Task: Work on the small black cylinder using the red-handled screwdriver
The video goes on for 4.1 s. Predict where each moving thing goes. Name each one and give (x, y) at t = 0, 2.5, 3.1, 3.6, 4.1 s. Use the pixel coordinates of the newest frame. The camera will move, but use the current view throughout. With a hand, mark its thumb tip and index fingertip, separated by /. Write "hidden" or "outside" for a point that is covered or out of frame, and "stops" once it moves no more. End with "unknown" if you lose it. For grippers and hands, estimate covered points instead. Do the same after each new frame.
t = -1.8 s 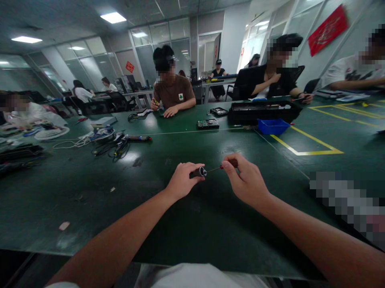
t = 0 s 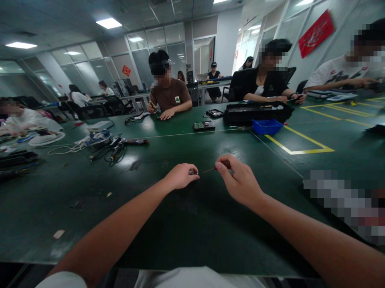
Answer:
small black cylinder: hidden hidden hidden (81, 167) (167, 158)
right hand: (217, 164)/(216, 166) (211, 168)/(210, 170) (211, 168)/(210, 170) (213, 167)/(211, 168) (216, 165)/(214, 162)

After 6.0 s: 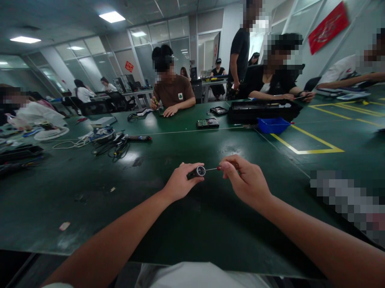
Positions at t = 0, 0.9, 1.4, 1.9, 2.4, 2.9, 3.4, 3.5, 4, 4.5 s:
small black cylinder: (197, 172) (198, 174) (198, 172) (197, 172) (197, 172) (197, 173) (197, 175) (197, 175) (197, 173) (183, 163)
left hand: (203, 178)/(204, 165) (203, 180)/(206, 167) (202, 178)/(205, 165) (203, 179)/(204, 165) (201, 178)/(204, 165) (202, 179)/(204, 166) (203, 182)/(206, 169) (203, 182)/(206, 170) (202, 180)/(203, 167) (191, 165)/(190, 162)
right hand: (223, 164)/(221, 167) (223, 161)/(219, 155) (228, 153)/(225, 158) (221, 165)/(219, 165) (227, 162)/(223, 162) (224, 164)/(222, 164) (220, 168)/(218, 169) (217, 171)/(216, 171) (222, 165)/(220, 166) (223, 165)/(220, 166)

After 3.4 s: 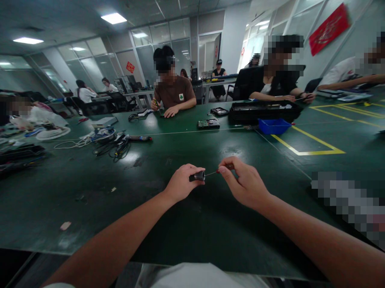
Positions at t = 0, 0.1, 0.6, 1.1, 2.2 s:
small black cylinder: (198, 176) (198, 176) (197, 174) (183, 164) (167, 158)
left hand: (204, 182)/(206, 170) (204, 183)/(206, 170) (202, 180)/(203, 168) (192, 166)/(191, 162) (177, 158)/(176, 156)

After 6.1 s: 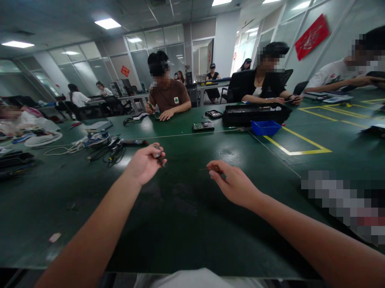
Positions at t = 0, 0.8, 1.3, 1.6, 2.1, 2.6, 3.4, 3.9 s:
small black cylinder: (158, 155) (191, 174) (190, 172) (190, 173) (190, 175) (190, 175) (192, 177) (191, 173)
left hand: (160, 152)/(159, 146) (198, 181)/(199, 168) stops
right hand: (211, 172)/(206, 168) (215, 168)/(213, 165) (213, 164)/(218, 169) (212, 165)/(223, 179) (213, 172)/(211, 171) (214, 171)/(207, 163) (216, 168)/(208, 160) (214, 167)/(212, 166)

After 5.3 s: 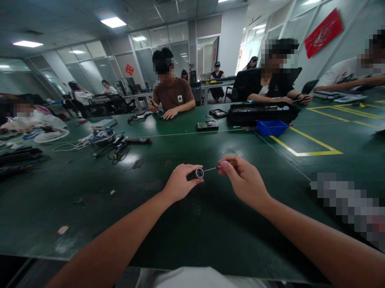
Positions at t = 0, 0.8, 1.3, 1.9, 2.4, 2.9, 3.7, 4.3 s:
right hand: (222, 162)/(219, 164) (221, 167)/(215, 163) (219, 168)/(214, 160) (221, 164)/(219, 166) (216, 160)/(214, 165) (220, 161)/(215, 162) (227, 150)/(224, 157) (222, 158)/(220, 159)

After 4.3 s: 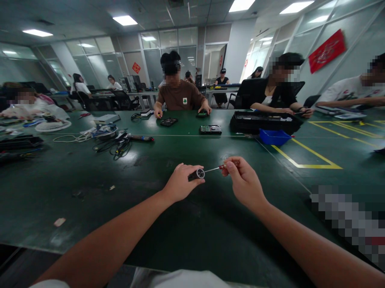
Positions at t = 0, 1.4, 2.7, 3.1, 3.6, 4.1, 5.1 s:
red-handled screwdriver: (223, 166) (220, 170) (219, 174) stops
right hand: (227, 162)/(224, 163) (222, 168)/(220, 168) (221, 173)/(214, 165) (221, 167)/(215, 163) (221, 170)/(219, 172) (222, 172)/(219, 172) (222, 170)/(219, 162)

